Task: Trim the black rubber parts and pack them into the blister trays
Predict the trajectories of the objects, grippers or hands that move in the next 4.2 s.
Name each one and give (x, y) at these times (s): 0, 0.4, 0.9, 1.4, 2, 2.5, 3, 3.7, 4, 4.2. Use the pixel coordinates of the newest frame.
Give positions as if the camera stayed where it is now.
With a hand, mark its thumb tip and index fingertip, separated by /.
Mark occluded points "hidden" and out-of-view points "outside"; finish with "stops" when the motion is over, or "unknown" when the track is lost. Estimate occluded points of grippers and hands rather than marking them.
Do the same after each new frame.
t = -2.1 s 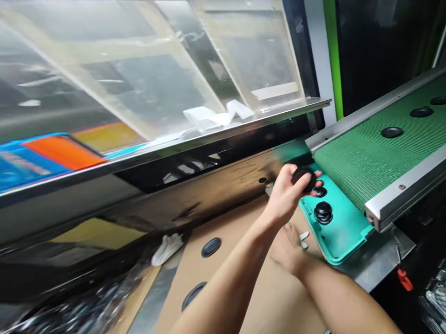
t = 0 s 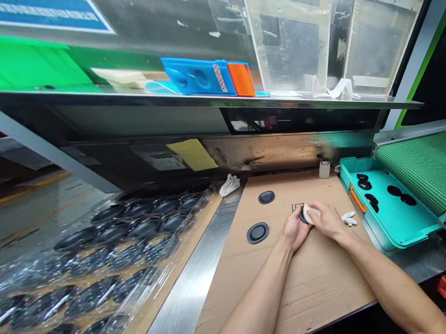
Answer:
black rubber disc: (304, 214) (305, 213) (305, 213) (305, 213) (293, 210) (297, 209) (312, 219) (316, 226) stops
cream wiping sponge: (308, 213) (310, 221) (310, 210) (310, 202) (320, 207) stops
left hand: (300, 204)/(310, 203) (301, 204)/(312, 203) (299, 205)/(308, 202) (299, 205)/(310, 200) (286, 204)/(297, 198) (287, 203)/(304, 204) (307, 205)/(319, 216) (318, 209)/(322, 226) stops
right hand: (313, 212)/(308, 207) (310, 215)/(306, 213) (310, 211)/(308, 206) (308, 208)/(310, 202) (324, 209)/(326, 196) (326, 208)/(327, 212) (314, 212)/(315, 215) (323, 220)/(326, 226) stops

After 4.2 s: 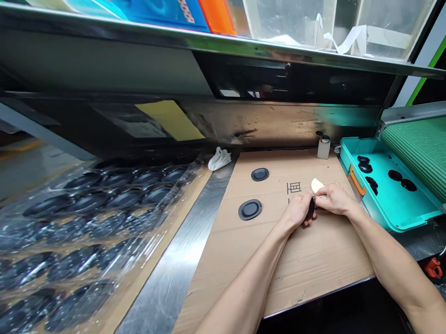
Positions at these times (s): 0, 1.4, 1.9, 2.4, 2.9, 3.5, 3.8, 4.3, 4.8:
black rubber disc: (311, 208) (291, 193) (301, 189) (300, 192) (298, 190) (306, 191) (307, 190) (300, 194) (291, 209)
cream wiping sponge: (317, 186) (318, 187) (294, 194) (319, 178) (325, 182) stops
left hand: (314, 190)/(317, 209) (289, 187)/(303, 190) (292, 183)/(301, 182) (292, 184)/(301, 181) (296, 184)/(300, 176) (319, 199)/(294, 170) (318, 198)/(298, 171) (307, 190)/(301, 187) (295, 217)/(294, 200)
right hand: (318, 200)/(321, 207) (319, 188)/(322, 190) (297, 198)/(293, 192) (316, 185)/(316, 183) (322, 187)/(322, 183) stops

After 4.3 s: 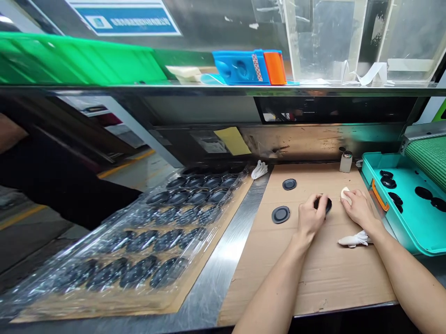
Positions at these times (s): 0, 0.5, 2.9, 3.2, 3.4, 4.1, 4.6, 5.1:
black rubber disc: (323, 204) (315, 218) hidden hidden (263, 226) stops
black rubber disc: hidden hidden outside (360, 183) (319, 204) (325, 199) stops
cream wiping sponge: (346, 194) (347, 195) hidden (352, 195) (349, 194) (331, 194) (326, 193) (325, 194)
left hand: (330, 201)/(325, 198) (319, 226)/(318, 210) outside (367, 178)/(361, 181) (321, 198)/(323, 198) (321, 189)/(331, 191) stops

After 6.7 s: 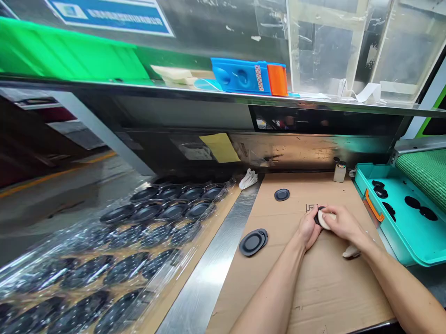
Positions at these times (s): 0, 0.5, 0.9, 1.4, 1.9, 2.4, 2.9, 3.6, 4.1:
black rubber disc: (320, 217) (321, 216) (323, 216) (314, 214) (309, 211) (324, 224) (330, 229) stops
cream wiping sponge: (324, 219) (328, 204) (329, 207) (343, 208) stops
white cloth-wrapped trimming knife: (352, 250) (352, 250) (352, 250) (352, 250) (339, 236) hidden hidden hidden hidden
left hand: (317, 204)/(326, 206) (315, 205)/(323, 207) (316, 206)/(324, 207) (307, 206)/(315, 203) (303, 203)/(314, 203) (323, 211)/(329, 219) (328, 212)/(333, 231) stops
right hand: (325, 215)/(319, 213) (325, 210)/(325, 208) (325, 214)/(326, 211) (340, 211)/(342, 203) (337, 229)/(337, 234) (328, 217)/(324, 215) (331, 218)/(331, 222) stops

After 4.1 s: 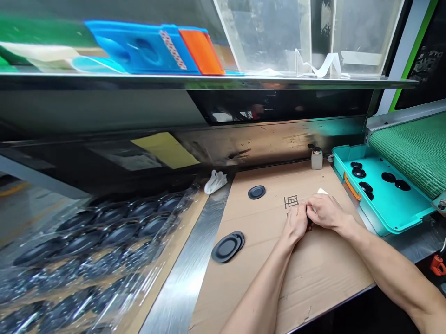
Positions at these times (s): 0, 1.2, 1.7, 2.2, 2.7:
black rubber disc: (309, 218) (292, 201) (295, 204) (290, 203) (290, 199)
cream wiping sponge: (323, 192) (293, 204) (300, 201) (322, 192) (322, 195)
left hand: (306, 202)/(313, 219) (289, 198)/(297, 194) (290, 198)/(300, 195) (282, 198)/(294, 192) (303, 201)/(281, 183)
right hand: (309, 207)/(310, 212) (292, 214)/(288, 207) (301, 214)/(294, 207) (319, 197)/(322, 197) (321, 199)/(322, 194)

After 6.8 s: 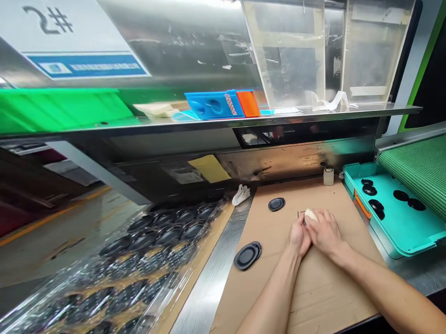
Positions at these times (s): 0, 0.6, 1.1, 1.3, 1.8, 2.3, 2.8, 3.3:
black rubber disc: (305, 221) (309, 220) (308, 225) (309, 223) (308, 226) (309, 223) (303, 218) (296, 216)
cream wiping sponge: (310, 215) (314, 226) (311, 221) (313, 213) (309, 216) (328, 210) (329, 211) (331, 211)
white cloth-wrapped trimming knife: (336, 248) (336, 248) (336, 248) (336, 248) (336, 248) (336, 248) (336, 248) (331, 238)
left hand: (304, 215)/(310, 211) (303, 212)/(313, 210) (305, 214)/(312, 213) (303, 215)/(311, 212) (304, 215)/(312, 213) (302, 214)/(312, 212) (296, 212)/(304, 207) (285, 211)/(304, 210)
right hand: (311, 220)/(308, 214) (312, 222)/(307, 218) (314, 217)/(314, 214) (311, 217)/(314, 214) (312, 215)/(315, 213) (328, 207)/(330, 208) (322, 214)/(327, 217) (327, 236)/(325, 236)

